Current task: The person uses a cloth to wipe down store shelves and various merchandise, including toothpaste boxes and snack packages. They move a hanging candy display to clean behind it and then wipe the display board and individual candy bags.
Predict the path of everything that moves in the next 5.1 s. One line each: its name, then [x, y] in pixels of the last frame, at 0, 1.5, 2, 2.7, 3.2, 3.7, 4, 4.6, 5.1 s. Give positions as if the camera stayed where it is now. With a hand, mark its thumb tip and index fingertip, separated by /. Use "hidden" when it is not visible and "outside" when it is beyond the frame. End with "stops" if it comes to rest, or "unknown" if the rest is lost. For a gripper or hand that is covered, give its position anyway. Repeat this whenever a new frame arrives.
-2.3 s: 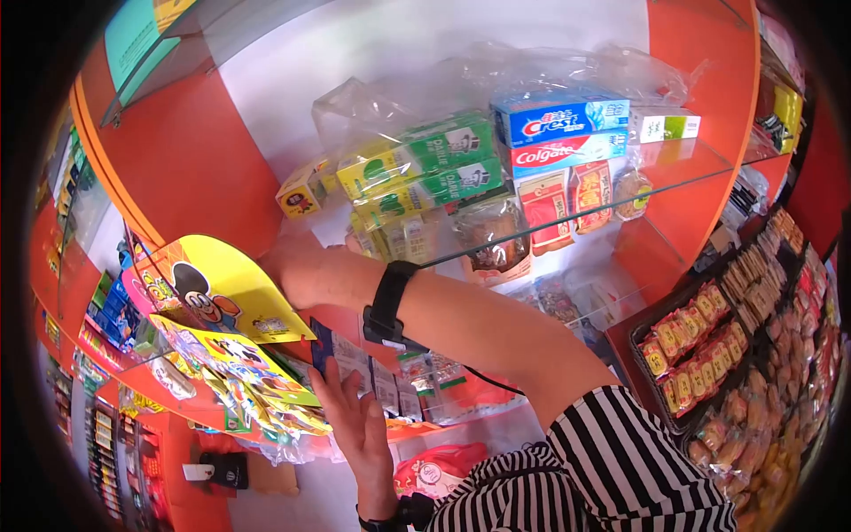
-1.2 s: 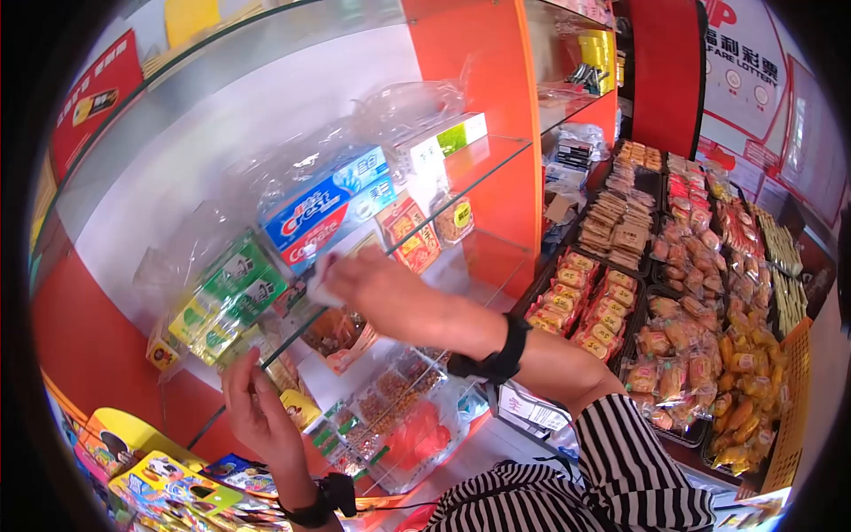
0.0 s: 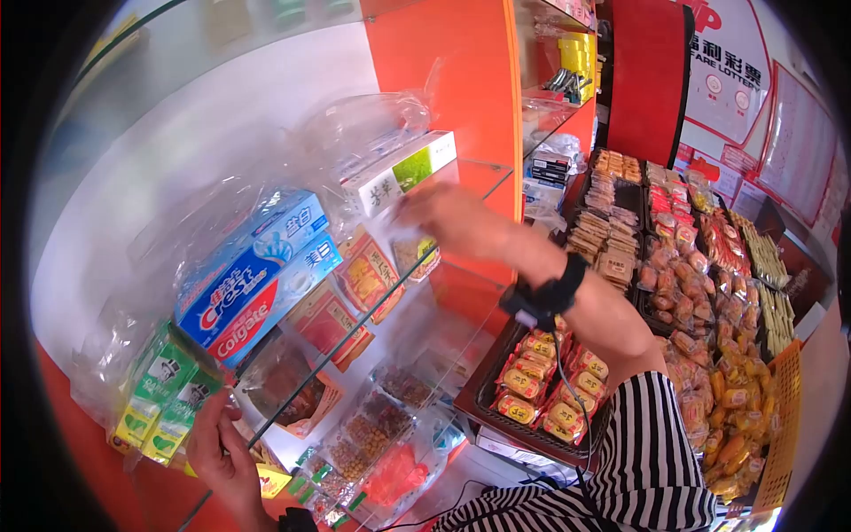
white cloth with pink stripes: [396, 221] [397, 231] [408, 200] [359, 270] [297, 333] [305, 331] [303, 334] [273, 370] [184, 489]
left hand: [220, 418]/[221, 394] [215, 419]/[215, 396] [220, 417]/[218, 393] [220, 416]/[221, 394] [220, 414]/[219, 393] [211, 415]/[207, 395] [202, 420]/[194, 398] [221, 524]/[215, 509] outside
right hand: [424, 229]/[399, 224] [426, 235]/[406, 229] [429, 204]/[419, 200] [410, 275]/[378, 270] [357, 339]/[325, 332] [347, 338]/[309, 330] [332, 336]/[301, 322] [307, 372]/[270, 358] [214, 495]/[189, 491]

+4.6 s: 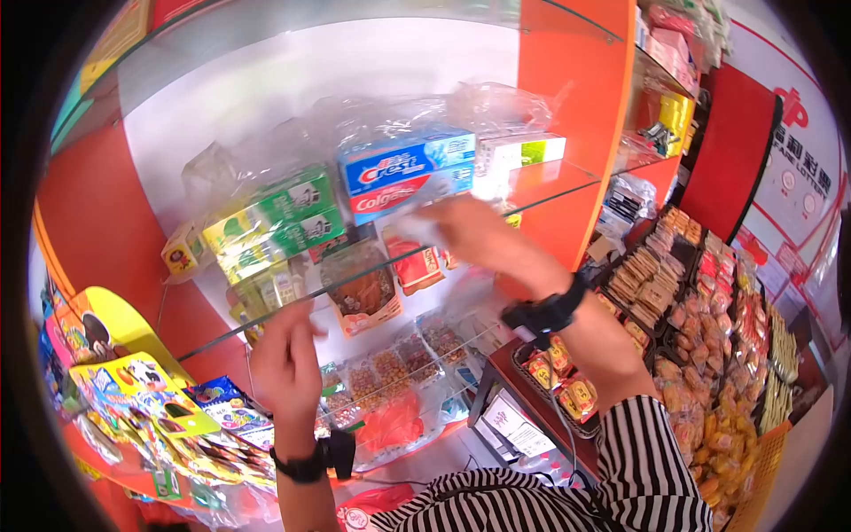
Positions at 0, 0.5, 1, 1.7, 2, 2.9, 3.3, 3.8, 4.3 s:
white cloth with pink stripes: [411, 226] [261, 292] [269, 296] [206, 326] [177, 330] [293, 285] [361, 261] [454, 221] [451, 222]
left hand: [296, 323]/[305, 303] [263, 437]/[262, 423] [277, 424]/[276, 406] [257, 420]/[216, 399] [252, 430]/[211, 410] [255, 432]/[212, 408] [277, 432]/[263, 394] unknown
right hand: [439, 236]/[413, 218] [291, 307]/[265, 296] [306, 310]/[275, 293] [234, 332]/[218, 327] [197, 327]/[194, 327] [196, 358]/[189, 349] [410, 284]/[370, 258] [490, 243]/[462, 219] [488, 241]/[460, 216]

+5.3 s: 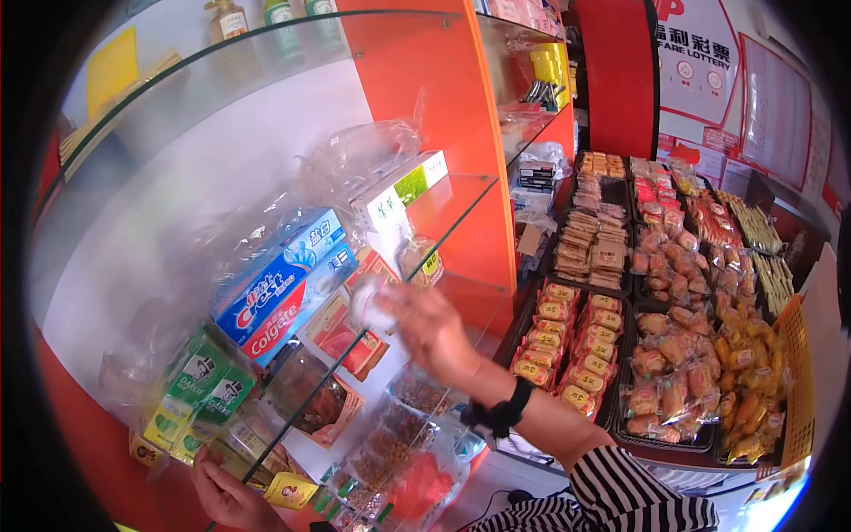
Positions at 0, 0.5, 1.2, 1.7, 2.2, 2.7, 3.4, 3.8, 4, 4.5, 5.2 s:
white cloth with pink stripes: [371, 303] [351, 328] [343, 339] [292, 405] [224, 499] outside [241, 510] outside outside outside hidden
left hand: [204, 465]/[197, 448] [204, 462]/[199, 447] [209, 456]/[204, 444] [217, 501]/[213, 487] outside outside outside outside outside outside unknown
right hand: [409, 317]/[393, 290] [385, 346]/[367, 328] [365, 367]/[342, 349] [324, 427]/[294, 411] [258, 509]/[233, 501] outside [269, 516]/[240, 511] outside outside outside unknown

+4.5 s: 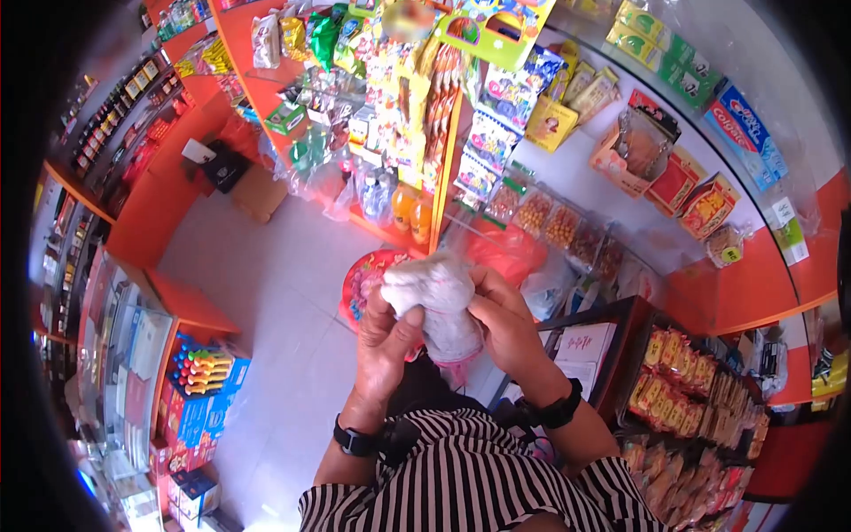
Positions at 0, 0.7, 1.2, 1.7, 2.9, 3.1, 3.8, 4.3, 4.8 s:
white cloth with pink stripes: [433, 306] [232, 355] [168, 333] [165, 285] [175, 165] [170, 205] [228, 300] [232, 310] [248, 380]
left hand: [418, 313]/[412, 277] [199, 364]/[192, 337] [168, 401]/[162, 391] [139, 299]/[134, 275] [176, 182]/[206, 161] [183, 174]/[215, 181] [209, 213]/[248, 260] [222, 270]/[278, 252] [300, 255]/[330, 248]
right hand: [468, 293]/[454, 281] [258, 340]/[261, 318] [211, 378]/[206, 359] [166, 293]/[165, 268] [159, 175]/[195, 148] [138, 228]/[186, 181] [239, 371]/[268, 327] [236, 388]/[262, 364] [260, 405]/[277, 378]

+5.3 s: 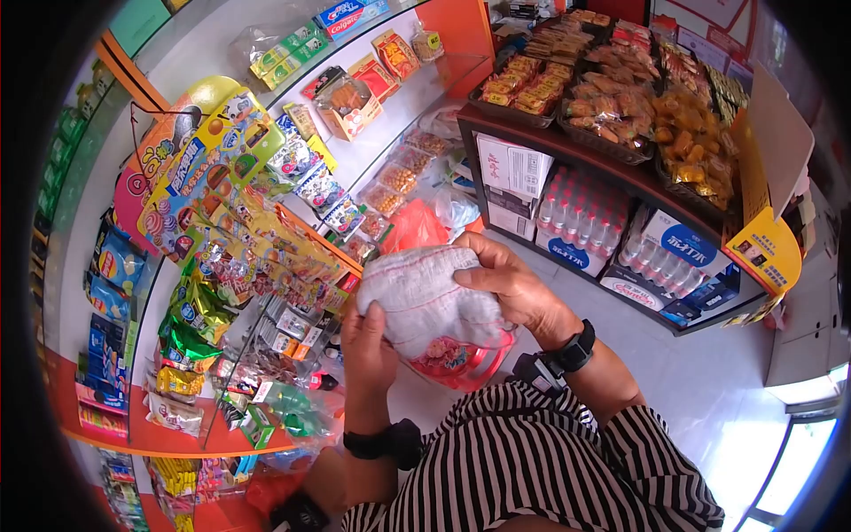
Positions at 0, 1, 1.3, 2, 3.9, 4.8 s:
white cloth with pink stripes: [428, 299] [404, 293] [388, 298] [223, 301] hidden [127, 171]
left hand: [378, 304]/[387, 279] [410, 292]/[377, 257] [379, 294]/[356, 265] [206, 317]/[183, 279] unknown
right hand: [455, 280]/[440, 265] [401, 283]/[397, 265] [379, 272]/[371, 241] [234, 302]/[215, 244] unknown

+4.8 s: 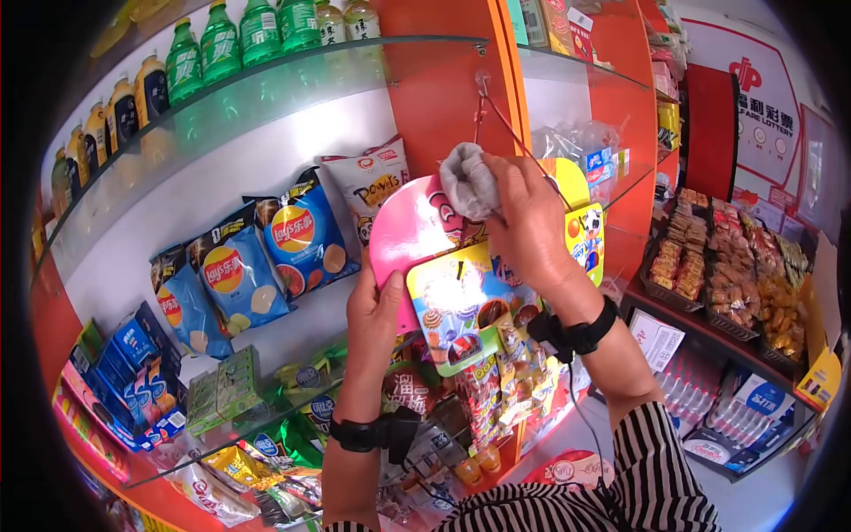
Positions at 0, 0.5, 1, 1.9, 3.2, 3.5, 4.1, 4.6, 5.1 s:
white cloth with pink stripes: [468, 181] [449, 185] [449, 209] [471, 294] [518, 276] [434, 308] [578, 244] [580, 240] [574, 252]
colorful hanging candy display: [499, 279] [492, 278] [493, 282] [516, 267] [507, 276] [506, 273] [490, 266] stops
left hand: [390, 274]/[384, 245] [399, 278]/[398, 250] [388, 275]/[397, 257] [390, 282]/[387, 258] [404, 284]/[401, 259] [405, 283]/[404, 255] [375, 281]/[364, 262] [339, 303]/[350, 263] [350, 300]/[354, 268]
right hand: [495, 210]/[487, 161] [464, 213]/[456, 174] [472, 235]/[459, 191] [474, 310]/[483, 274] [524, 307]/[538, 258] [458, 329]/[453, 287] [586, 268]/[594, 240] [582, 263]/[592, 241] [573, 276]/[583, 246]

